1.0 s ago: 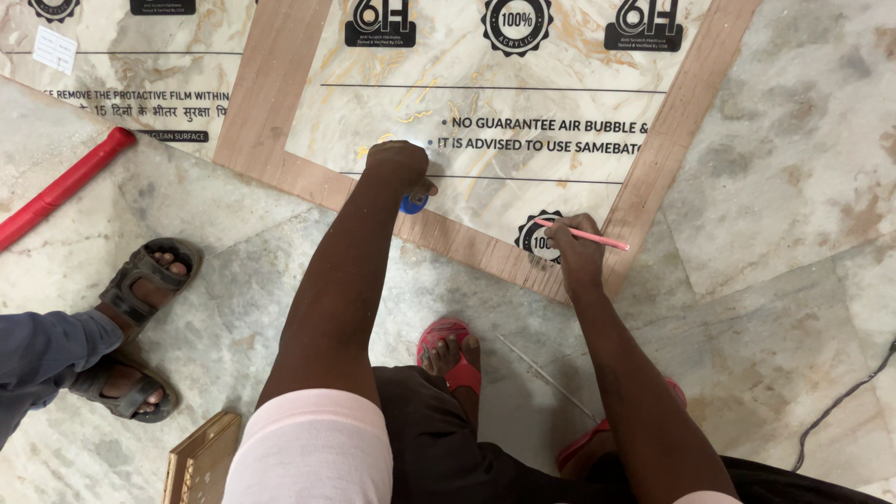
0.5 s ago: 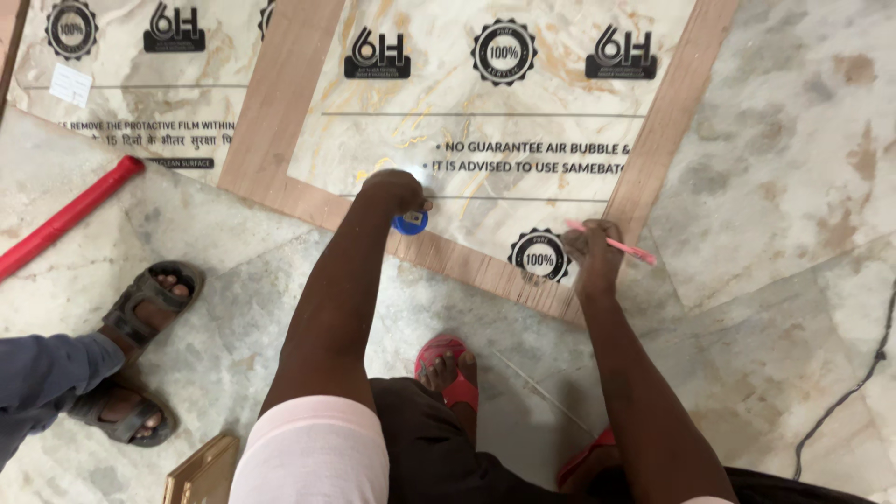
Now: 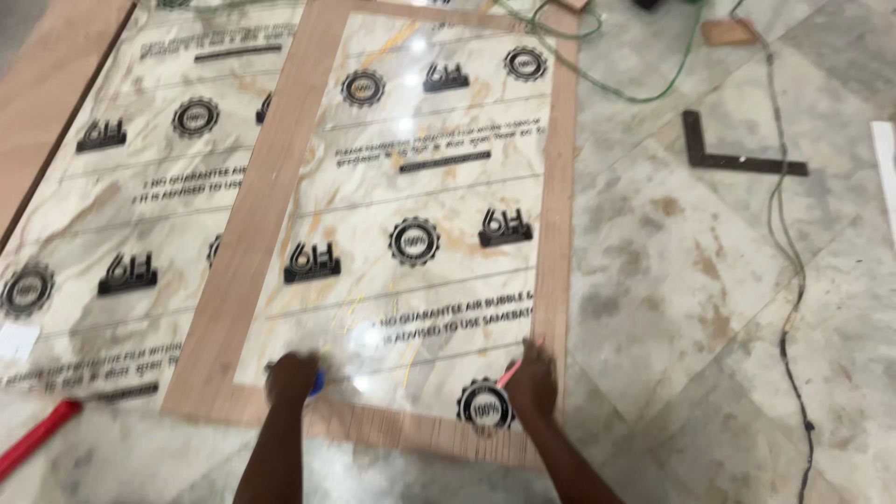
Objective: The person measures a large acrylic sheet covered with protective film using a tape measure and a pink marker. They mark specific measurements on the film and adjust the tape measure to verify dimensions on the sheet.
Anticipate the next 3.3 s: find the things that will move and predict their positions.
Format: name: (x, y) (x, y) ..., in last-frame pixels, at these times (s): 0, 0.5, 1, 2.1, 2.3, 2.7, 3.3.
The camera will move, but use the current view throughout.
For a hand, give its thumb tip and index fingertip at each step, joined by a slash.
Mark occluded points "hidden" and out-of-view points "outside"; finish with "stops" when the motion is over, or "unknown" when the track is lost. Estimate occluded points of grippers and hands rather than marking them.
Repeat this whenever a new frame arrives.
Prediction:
pink marker: (514, 368) (529, 345) (534, 336) (555, 355) (561, 346) (547, 333) (526, 315)
blue tape measure: (314, 379) (294, 362) (282, 370) (248, 338) (294, 352) hidden hidden
small marble-patterned acrylic sheet with printed film: (417, 210) (433, 185) (430, 189) (446, 194) (450, 191) (457, 186) (479, 201)
left hand: (317, 354)/(301, 363) (297, 343)/(264, 337) (287, 349)/(256, 341) (262, 311)/(243, 323) (287, 318)/(282, 323) (299, 304)/(289, 299) (315, 293)/(307, 283)
right hand: (516, 362)/(529, 343) (521, 344)/(539, 324) (526, 333)/(545, 311) (554, 337)/(560, 326) (569, 321)/(573, 316) (533, 328)/(542, 310) (524, 327)/(526, 283)

